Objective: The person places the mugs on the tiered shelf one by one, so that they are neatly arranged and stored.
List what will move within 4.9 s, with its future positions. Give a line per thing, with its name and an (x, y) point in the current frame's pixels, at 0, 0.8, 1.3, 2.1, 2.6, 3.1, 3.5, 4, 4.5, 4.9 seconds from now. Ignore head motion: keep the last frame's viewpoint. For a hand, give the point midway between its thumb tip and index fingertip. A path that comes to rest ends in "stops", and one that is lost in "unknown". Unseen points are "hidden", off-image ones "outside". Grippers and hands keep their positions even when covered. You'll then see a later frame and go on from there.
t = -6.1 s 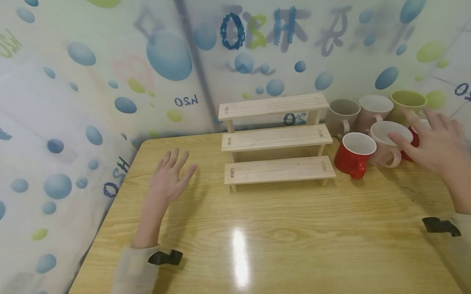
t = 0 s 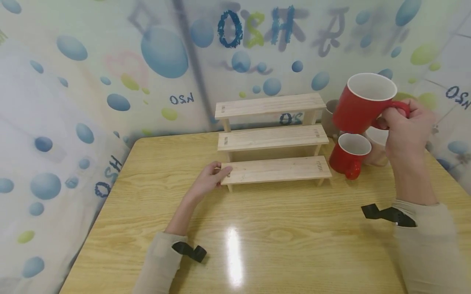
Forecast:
red mug with white interior: (364, 103) (286, 106) (263, 103) (243, 93) (238, 90) stops
right hand: (387, 111) (303, 106) (278, 101) (259, 92) (254, 87) (253, 85) (254, 85) (253, 85) (260, 85) (269, 88)

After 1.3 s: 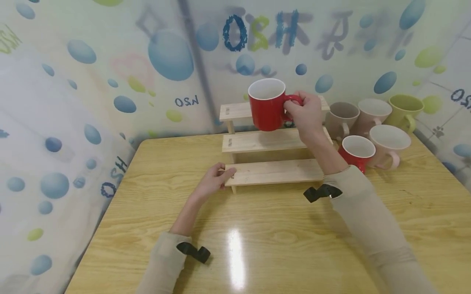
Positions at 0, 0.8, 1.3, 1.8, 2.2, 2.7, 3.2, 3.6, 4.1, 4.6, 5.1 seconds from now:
red mug with white interior: (267, 105) (248, 96) (243, 92) stops
right hand: (282, 103) (263, 94) (258, 89) (258, 88) (258, 88) (257, 87) (264, 87) (273, 90) (289, 95) (311, 97) (347, 100)

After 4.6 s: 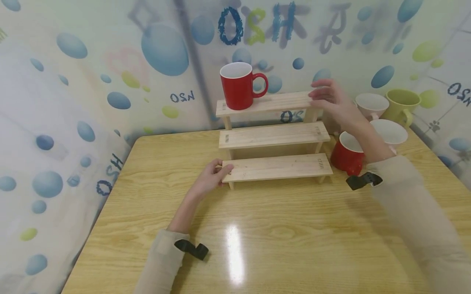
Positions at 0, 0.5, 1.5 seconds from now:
right hand: (308, 92) (344, 95) (407, 109)

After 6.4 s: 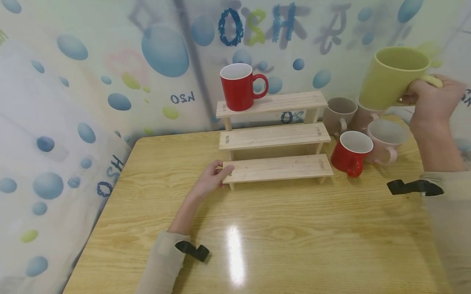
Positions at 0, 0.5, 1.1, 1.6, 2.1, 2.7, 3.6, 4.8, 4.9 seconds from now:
yellow-green mug: (392, 78) (352, 83) (321, 87) (308, 84) (300, 83) (296, 80) stops
right hand: (417, 91) (372, 91) (341, 92) (326, 89) (319, 85) (312, 80) (312, 77) (359, 78) (363, 79)

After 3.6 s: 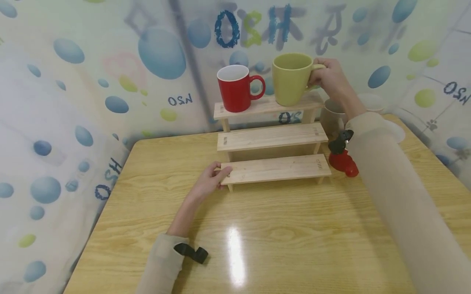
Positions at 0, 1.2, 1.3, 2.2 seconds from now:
right hand: (309, 78) (355, 78) (359, 79) (409, 115)

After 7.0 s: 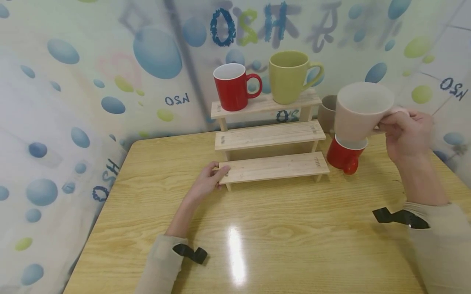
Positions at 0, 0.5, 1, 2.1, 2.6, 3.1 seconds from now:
pale pink mug: (361, 112) (312, 118) (280, 127) (242, 125) (236, 123) (236, 123)
right hand: (380, 118) (331, 120) (299, 128) (261, 126) (254, 121) (254, 120)

